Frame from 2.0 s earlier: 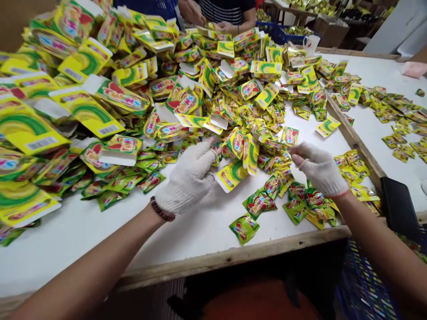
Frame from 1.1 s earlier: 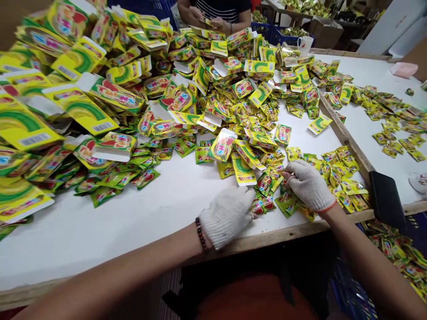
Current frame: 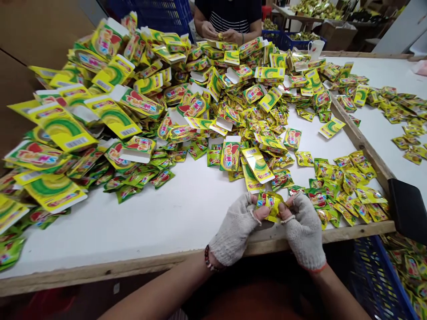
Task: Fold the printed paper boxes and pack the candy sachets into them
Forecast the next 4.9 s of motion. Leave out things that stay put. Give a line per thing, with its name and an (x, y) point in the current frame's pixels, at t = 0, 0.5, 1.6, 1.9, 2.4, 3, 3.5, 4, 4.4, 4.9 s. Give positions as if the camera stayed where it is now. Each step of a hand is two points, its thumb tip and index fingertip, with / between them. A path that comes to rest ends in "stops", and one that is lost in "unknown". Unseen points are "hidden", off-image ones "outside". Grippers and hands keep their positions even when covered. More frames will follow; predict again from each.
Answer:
yellow-green printed paper box: (258, 164) (258, 164) (260, 207) (263, 206) (266, 210) (268, 213) (271, 210) (273, 211) (261, 214) (146, 223)
bunch of candy sachets: (270, 205) (284, 208) (293, 201) (302, 198) (285, 208) (285, 210) (281, 207) hidden hidden hidden
left hand: (270, 206)/(261, 202) (265, 194)/(266, 195) (251, 214)/(262, 193) (253, 216)/(262, 196) (255, 219)/(268, 199) (257, 222)/(269, 199) (258, 218)/(269, 197) (261, 219)/(272, 197) (263, 224)/(266, 202) (233, 215)/(235, 212)
right hand: (280, 204)/(285, 209) (283, 203)/(283, 203) (294, 197)/(295, 188) (300, 193)/(303, 186) (283, 205)/(279, 197) (280, 209)/(278, 207) (279, 203)/(279, 203) (278, 215)/(279, 225) (265, 235)/(252, 235) (278, 178)/(284, 176)

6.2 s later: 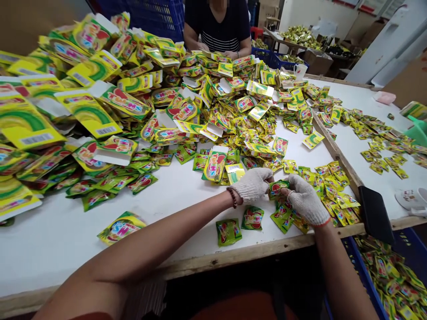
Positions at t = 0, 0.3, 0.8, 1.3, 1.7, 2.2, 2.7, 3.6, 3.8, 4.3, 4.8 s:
yellow-green printed paper box: (235, 173) (235, 173) (246, 181) (247, 202) (248, 211) (249, 214) (251, 207) (94, 253) stops
bunch of candy sachets: (278, 189) (274, 205) (286, 206) (273, 198) (272, 210) (270, 212) (265, 205) hidden hidden hidden hidden
bunch of candy sachets: hidden hidden hidden hidden hidden hidden hidden (288, 166) (289, 170) (255, 215) (252, 214)
left hand: (268, 183)/(270, 186) (269, 207)/(265, 207) (244, 183)/(249, 180) (244, 215)/(247, 185) (241, 221)/(249, 195) (243, 226)/(251, 202) (243, 221)/(250, 195) (196, 225)/(199, 223) (233, 231)/(230, 223) (242, 200)/(235, 203) (249, 208)/(246, 208)
right hand: (281, 188)/(282, 187) (274, 207)/(274, 195) (286, 207)/(284, 199) (275, 199)/(274, 194) (270, 209)/(271, 205) (270, 208)/(269, 202) (264, 212)/(260, 206) (287, 167)/(288, 158) (286, 172)/(290, 166) (257, 219)/(254, 212) (255, 215)/(254, 210)

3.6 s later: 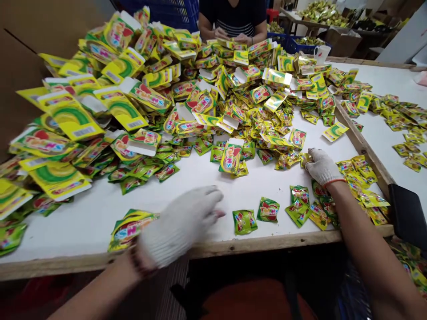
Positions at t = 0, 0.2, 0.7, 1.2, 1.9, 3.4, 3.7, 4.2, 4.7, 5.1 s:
yellow-green printed paper box: (231, 157) (231, 157) (231, 157) (231, 157) (231, 157) (263, 206) (259, 204) (234, 210) (203, 218) (203, 218)
bunch of candy sachets: (306, 160) (307, 164) (272, 208) (269, 207) (267, 205) (274, 205) hidden hidden hidden hidden
left hand: (216, 213)/(218, 211) (249, 222)/(247, 214) (260, 192)/(252, 195) (267, 200)/(264, 201) (260, 181)/(249, 175) (256, 214)/(261, 190) (254, 213)/(258, 191) (211, 220)/(219, 211) (266, 215)/(268, 203) (240, 173)/(237, 166)
right hand: (305, 162)/(306, 151) (303, 167)/(308, 160) (275, 212)/(271, 205) (272, 208)/(271, 203) (268, 201)/(266, 195) (274, 201)/(271, 203) (261, 215)/(254, 218) (307, 194)/(300, 190) (304, 195)/(308, 195) (297, 190)/(294, 188)

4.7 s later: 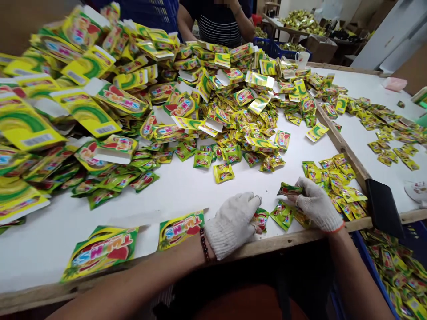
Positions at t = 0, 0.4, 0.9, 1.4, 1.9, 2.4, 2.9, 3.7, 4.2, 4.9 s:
yellow-green printed paper box: hidden hidden hidden hidden (224, 133) (246, 182) (246, 182) (251, 183) (265, 203) (263, 203)
bunch of candy sachets: (290, 190) (278, 193) (259, 197) (276, 197) (278, 196) (283, 191) (275, 195) (285, 196) (280, 198) (275, 199)
left hand: (253, 217)/(255, 206) (225, 176)/(222, 169) (258, 194)/(263, 200) (271, 193)/(264, 203) (223, 142)/(223, 143) (262, 161)/(255, 169) (277, 197)/(267, 198) (248, 196)/(247, 183) (257, 212)/(260, 196) (257, 210)/(261, 191)
right hand: (289, 194)/(293, 194) (281, 190)/(279, 189) (265, 196)/(265, 196) (274, 191)/(273, 190) (279, 187)/(278, 187) (286, 186)/(287, 186) (284, 189)/(279, 185) (288, 185)/(286, 188) (280, 180)/(283, 190) (278, 198)/(277, 203)

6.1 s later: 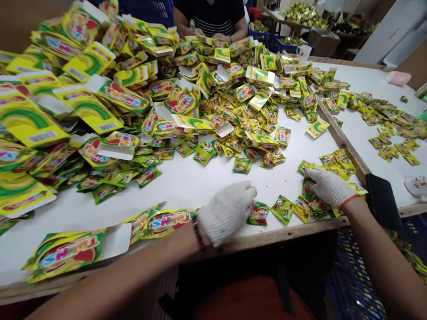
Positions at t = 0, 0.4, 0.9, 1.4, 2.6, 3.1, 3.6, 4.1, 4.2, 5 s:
yellow-green printed paper box: hidden hidden hidden hidden hidden hidden (230, 110) (252, 188) (254, 195) (254, 201)
bunch of candy sachets: (308, 185) (305, 183) (274, 192) (272, 193) (266, 188) (272, 189) (273, 190) (293, 186) (284, 188) (264, 199)
left hand: (249, 200)/(249, 200) (273, 159)/(275, 159) (274, 187)/(269, 189) (269, 194)/(270, 190) (271, 191)/(269, 186) (272, 189)/(269, 187) (221, 124)/(230, 120) (255, 197)/(249, 180) (250, 206)/(253, 190) (253, 202)/(254, 191)
right hand: (313, 184)/(304, 178) (310, 178)/(309, 176) (280, 182)/(279, 186) (279, 183)/(278, 187) (272, 183)/(273, 186) (267, 186)/(263, 182) (272, 182)/(269, 189) (300, 177)/(293, 181) (290, 179)/(286, 185) (264, 196)/(259, 195)

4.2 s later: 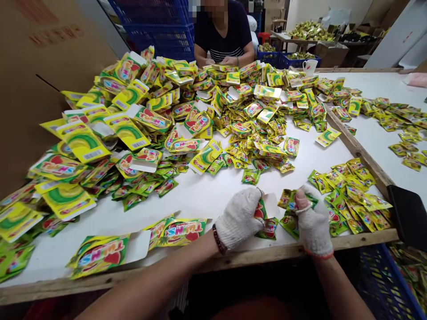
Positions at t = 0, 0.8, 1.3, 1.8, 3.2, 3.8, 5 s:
yellow-green printed paper box: (262, 207) (264, 213) (268, 221) (261, 228) (172, 225) stops
yellow-green printed paper box: (206, 156) (206, 156) (206, 156) (206, 156) (206, 156) (200, 151) (250, 188)
bunch of candy sachets: (292, 200) (272, 211) hidden hidden hidden hidden hidden
bunch of candy sachets: hidden hidden hidden hidden (278, 197) (279, 198) (290, 192)
left hand: (258, 217)/(261, 202) (261, 214)/(263, 203) (266, 215)/(270, 207) (259, 229)/(267, 204) (276, 200)/(275, 200) (199, 158)/(196, 148) (247, 199)/(249, 186)
right hand: (298, 191)/(294, 197) (271, 208)/(267, 207) (273, 218)/(271, 227) (267, 228)/(261, 229) (279, 201)/(281, 194) (276, 202)/(276, 191) (291, 187)/(290, 183)

